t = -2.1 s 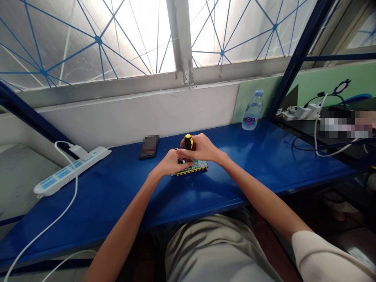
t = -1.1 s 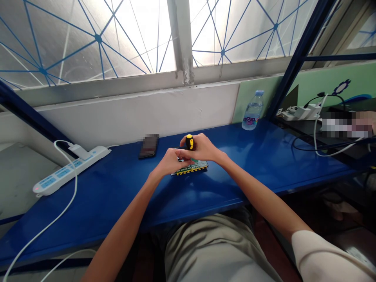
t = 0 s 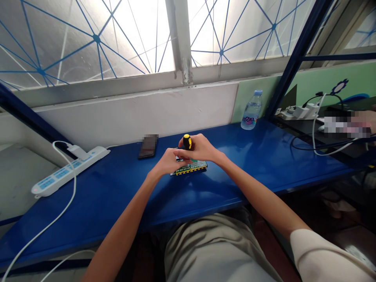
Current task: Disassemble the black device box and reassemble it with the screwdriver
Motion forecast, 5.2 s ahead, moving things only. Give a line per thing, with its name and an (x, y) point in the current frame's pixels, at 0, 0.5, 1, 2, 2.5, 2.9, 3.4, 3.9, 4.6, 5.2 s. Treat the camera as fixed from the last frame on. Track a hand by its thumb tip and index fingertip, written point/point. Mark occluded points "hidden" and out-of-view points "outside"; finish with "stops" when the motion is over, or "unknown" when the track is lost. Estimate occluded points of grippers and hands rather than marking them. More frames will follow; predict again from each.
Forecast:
left hand: (193, 162)/(190, 162) (193, 163)/(189, 163) (192, 163)/(188, 163) (193, 164)/(190, 164) (192, 163)/(190, 164) (191, 163)/(192, 164) (192, 164)/(192, 164) (193, 164)/(192, 164) (173, 140)/(173, 138) (174, 147)/(176, 145)

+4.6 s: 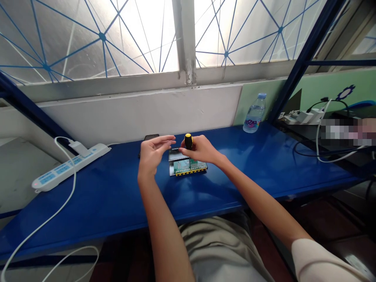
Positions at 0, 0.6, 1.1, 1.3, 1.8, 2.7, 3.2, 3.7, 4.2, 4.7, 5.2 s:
left hand: (174, 141)/(175, 138) (175, 148)/(177, 146) (184, 149)/(186, 147) (185, 153)/(189, 152) (188, 164)/(190, 161) (190, 161)/(188, 161) (189, 161)/(189, 161) (191, 163)/(190, 163) (192, 163)/(188, 164) (191, 165)/(191, 164) (191, 165)/(188, 163)

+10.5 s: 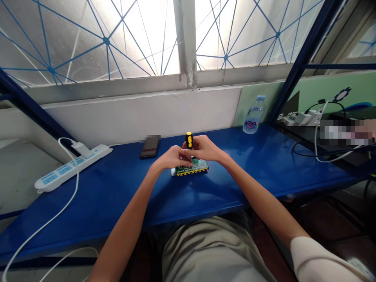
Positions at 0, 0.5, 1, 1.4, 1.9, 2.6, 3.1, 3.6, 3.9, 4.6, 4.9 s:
black and yellow screwdriver: (190, 142) (190, 141) (198, 132) (209, 122) (228, 114) (212, 122) (199, 134) (197, 136) (198, 136) (198, 136) (201, 136)
left hand: (193, 166)/(191, 165) (194, 166)/(192, 164) (193, 163)/(192, 163) (198, 157)/(198, 158) (219, 154)/(216, 156) (198, 151)/(196, 154) (196, 156)/(197, 157) stops
right hand: (182, 152)/(185, 152) (184, 151)/(185, 151) (188, 138)/(192, 139) (202, 126)/(204, 129) (220, 117)/(223, 122) (203, 126)/(211, 134) (192, 139)/(205, 142) (192, 141)/(203, 144) (192, 141)/(202, 145) (192, 141)/(203, 145) (195, 144)/(201, 144)

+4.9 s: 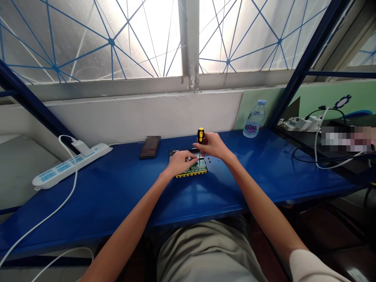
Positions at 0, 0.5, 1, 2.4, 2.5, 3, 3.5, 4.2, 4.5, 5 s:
left hand: (197, 160)/(196, 161) (197, 159)/(198, 159) (201, 157)/(199, 159) (198, 156)/(203, 156) stops

